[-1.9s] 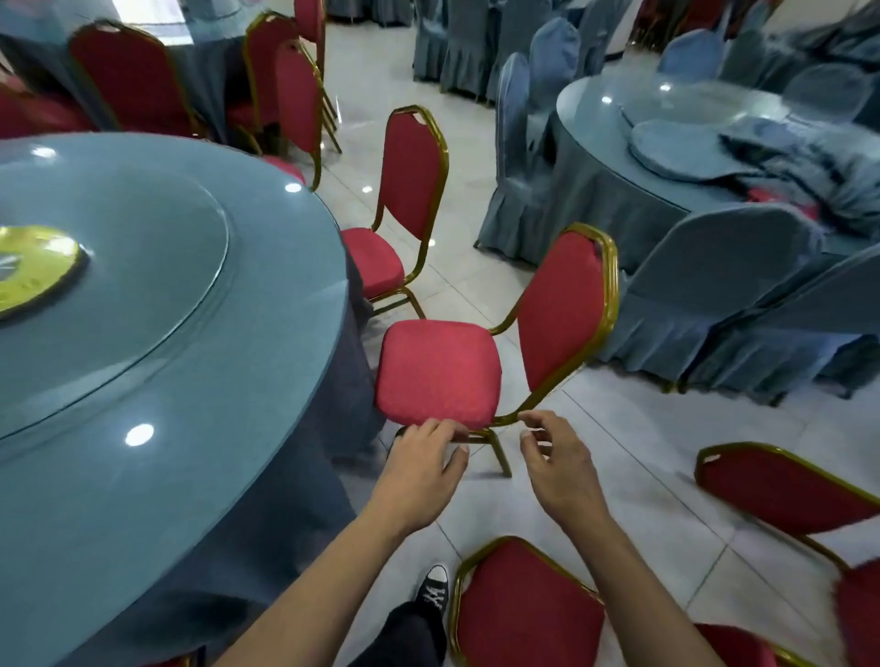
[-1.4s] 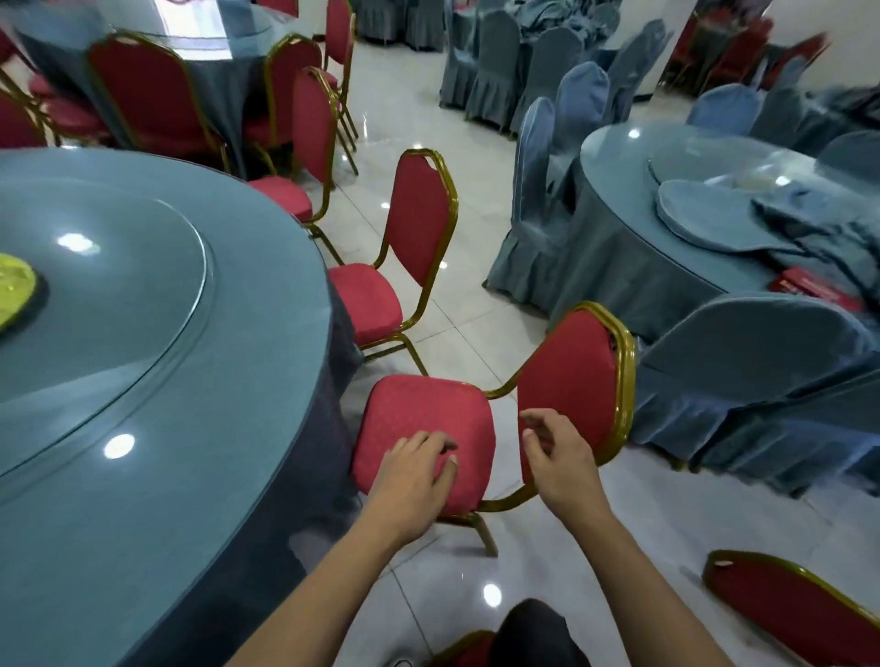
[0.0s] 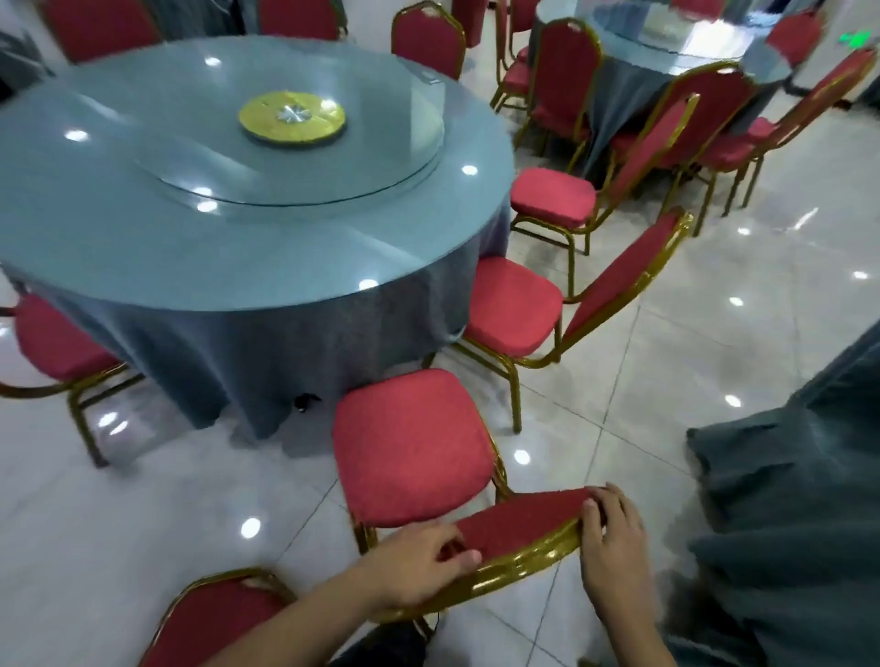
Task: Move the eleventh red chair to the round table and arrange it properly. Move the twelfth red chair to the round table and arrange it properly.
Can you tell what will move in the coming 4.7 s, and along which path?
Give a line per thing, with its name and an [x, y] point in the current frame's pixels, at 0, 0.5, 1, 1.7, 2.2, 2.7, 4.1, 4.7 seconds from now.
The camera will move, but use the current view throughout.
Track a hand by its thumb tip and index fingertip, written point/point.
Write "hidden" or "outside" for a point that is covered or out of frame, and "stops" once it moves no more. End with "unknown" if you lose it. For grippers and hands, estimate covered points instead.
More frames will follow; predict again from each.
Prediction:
red chair with gold frame: [433, 481] [413, 467] [312, 472] [235, 425] [232, 413] [236, 402] [310, 396] [310, 396]
left hand: [482, 551]/[475, 542] [387, 572]/[406, 532] [190, 607]/[222, 569] [6, 491]/[8, 476] [131, 484]/[127, 444] [155, 438]/[150, 404] [659, 254]/[655, 245] [645, 272]/[644, 259]
right hand: [588, 499]/[585, 490] [547, 475]/[537, 465] [377, 476]/[380, 469] [190, 469]/[221, 445] [188, 475]/[216, 441] [241, 423]/[258, 398] [677, 236]/[678, 220] [685, 217]/[671, 210]

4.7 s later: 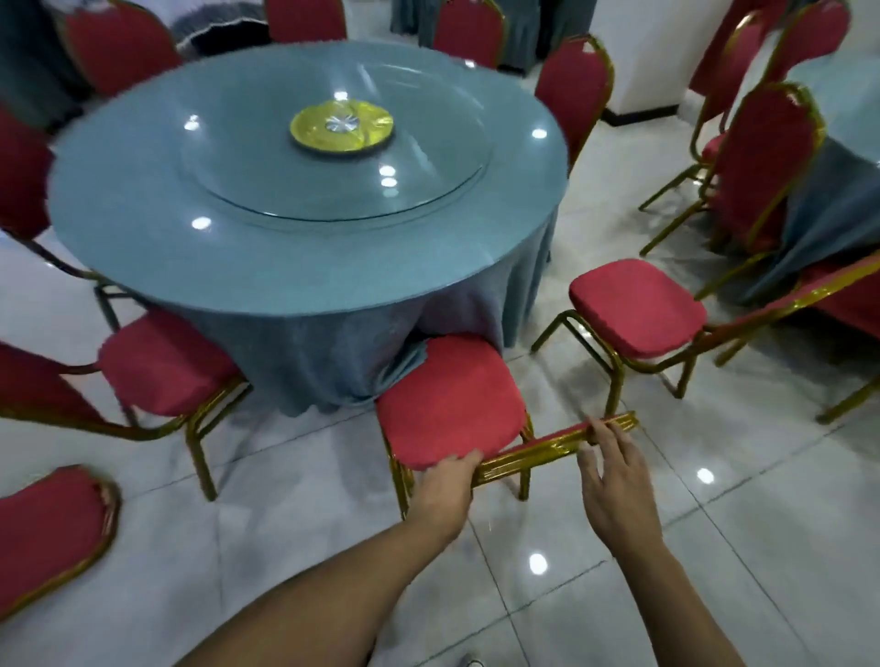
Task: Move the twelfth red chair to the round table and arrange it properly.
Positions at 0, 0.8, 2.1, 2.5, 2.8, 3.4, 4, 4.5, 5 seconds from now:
red chair with gold frame: [465, 415] [379, 461] [388, 403] stops
red chair with gold frame: [657, 311] [657, 311] [657, 311] [657, 311] [657, 311] [657, 311] [655, 312] [642, 320] [589, 322]
left hand: [457, 485]/[476, 465] [246, 566]/[260, 537] [431, 436]/[438, 420] [636, 398]/[642, 382] [762, 371]/[763, 359] [871, 272]/[873, 266] [874, 265]/[858, 273] outside/[852, 287] [814, 247]/[764, 257]
right hand: [585, 446]/[592, 421] [399, 533]/[422, 482] [476, 429]/[485, 404] [690, 400]/[691, 379] [827, 381]/[828, 360] outside outside outside/[859, 234] [796, 217]/[775, 213]

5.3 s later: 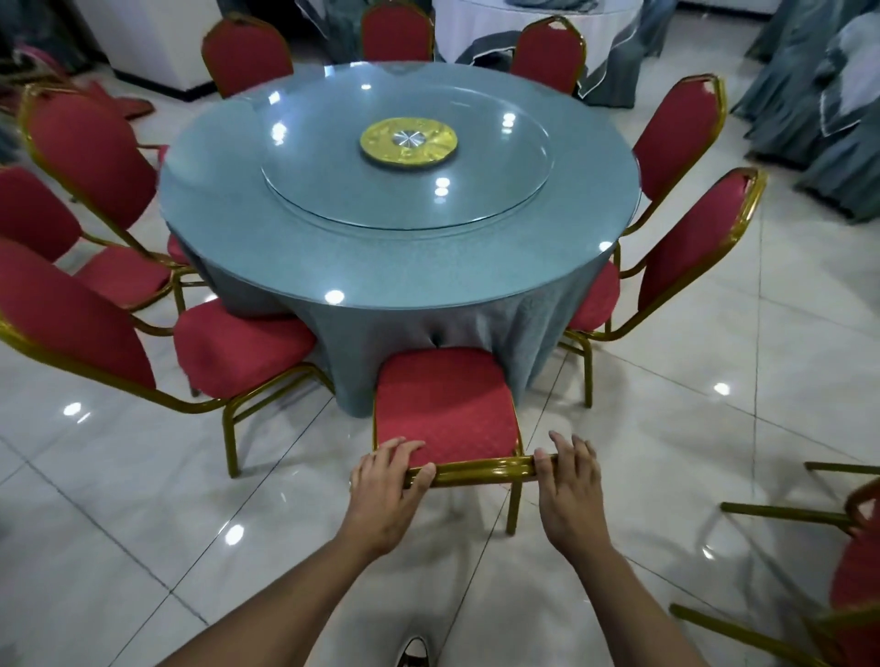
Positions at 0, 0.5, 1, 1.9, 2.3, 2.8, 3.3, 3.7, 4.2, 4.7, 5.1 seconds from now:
red chair with gold frame: [447, 419] [451, 394] [448, 394] [469, 375] [469, 375] [469, 375] hidden hidden hidden hidden hidden
left hand: [429, 461]/[424, 444] [438, 389]/[424, 385] [467, 406]/[435, 402] [283, 460]/[280, 440] outside outside outside outside outside outside outside
right hand: [546, 459]/[549, 440] [545, 387]/[547, 372] [566, 395]/[563, 377] [343, 418]/[331, 404] [93, 454]/[80, 435] outside outside outside outside outside [24, 183]/[28, 183]

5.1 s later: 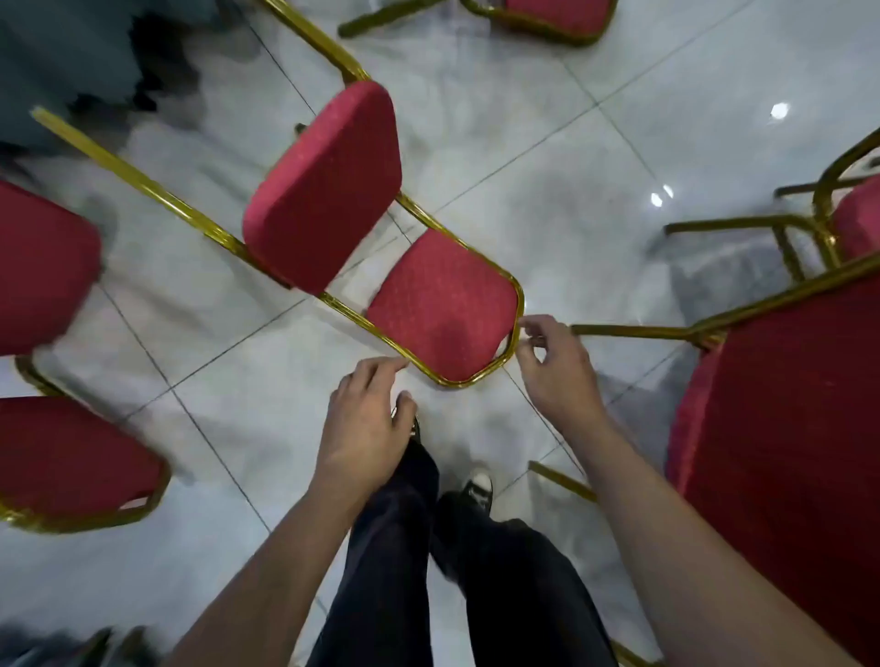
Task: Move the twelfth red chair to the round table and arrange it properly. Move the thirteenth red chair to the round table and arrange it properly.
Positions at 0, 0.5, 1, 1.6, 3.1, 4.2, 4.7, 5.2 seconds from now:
red chair with gold frame: [378, 248] [378, 248] [426, 297] [281, 159] outside [177, 4] stops
left hand: [404, 391]/[407, 359] [438, 361]/[439, 338] [436, 373]/[435, 345] [415, 314]/[411, 232] outside outside outside outside
right hand: [521, 339]/[516, 323] [505, 338]/[516, 331] [509, 353]/[521, 353] [440, 227]/[482, 232] outside outside outside outside

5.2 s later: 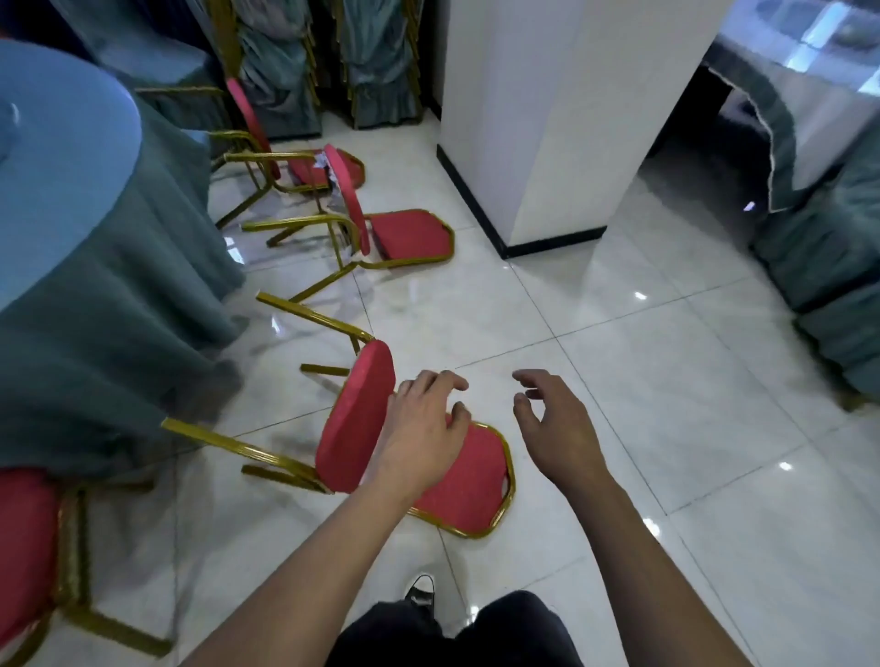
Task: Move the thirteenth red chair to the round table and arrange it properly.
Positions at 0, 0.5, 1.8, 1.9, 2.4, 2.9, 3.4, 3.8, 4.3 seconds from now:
red chair with gold frame: [385, 447] [385, 447] [440, 458] [444, 458] [424, 390] [357, 321] [257, 301] [213, 290] [240, 261]
left hand: [460, 398]/[465, 380] [470, 321]/[462, 313] [463, 506]/[442, 516] [469, 502]/[448, 512] [488, 467]/[469, 476] [420, 351]/[391, 370] [264, 318]/[259, 336] [221, 294]/[216, 304] [306, 221]/[293, 219]
right hand: [520, 390]/[513, 371] [505, 301]/[492, 295] [475, 437]/[475, 422] [480, 435]/[480, 418] [500, 360]/[507, 344] [427, 267]/[423, 264] [312, 239]/[307, 230] [260, 249]/[262, 243] [326, 210]/[314, 198]

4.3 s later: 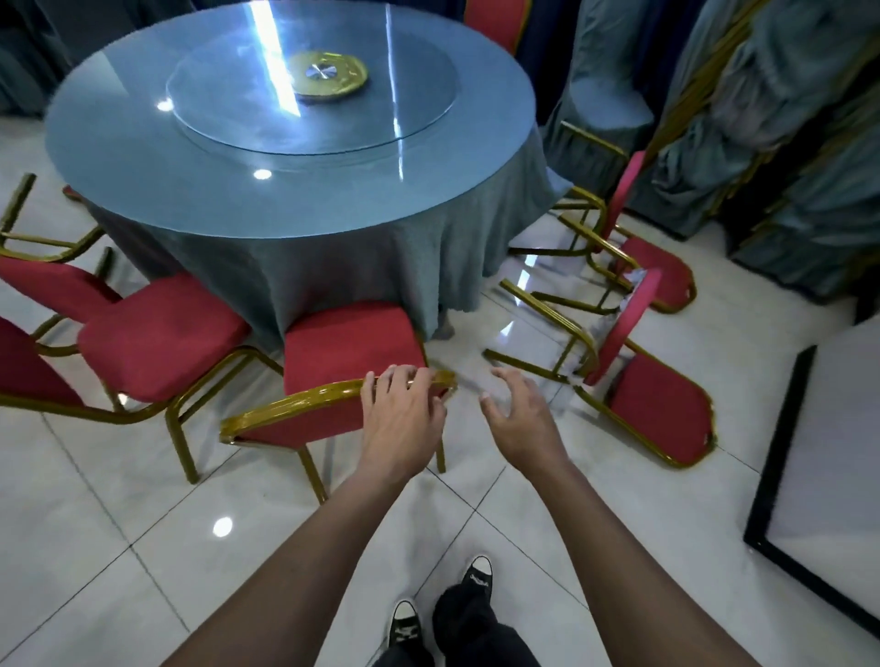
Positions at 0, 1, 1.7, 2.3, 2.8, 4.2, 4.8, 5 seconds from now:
red chair with gold frame: [346, 374] [365, 371] stops
red chair with gold frame: [633, 369] [633, 369] [633, 369] [633, 369] [678, 383] [724, 201] [682, 173] [678, 167]
left hand: [437, 394]/[437, 377] [838, 398]/[829, 388] [778, 370]/[773, 364] [668, 427]/[664, 411] [688, 427]/[678, 408] [786, 233]/[733, 249] [702, 193]/[649, 213] [697, 184]/[665, 205]
right hand: [484, 392]/[494, 366] outside/[879, 381] [830, 374]/[823, 365] [717, 435]/[724, 435] [746, 436]/[753, 435] [771, 198]/[749, 195] [706, 171]/[679, 168] [698, 172]/[671, 173]

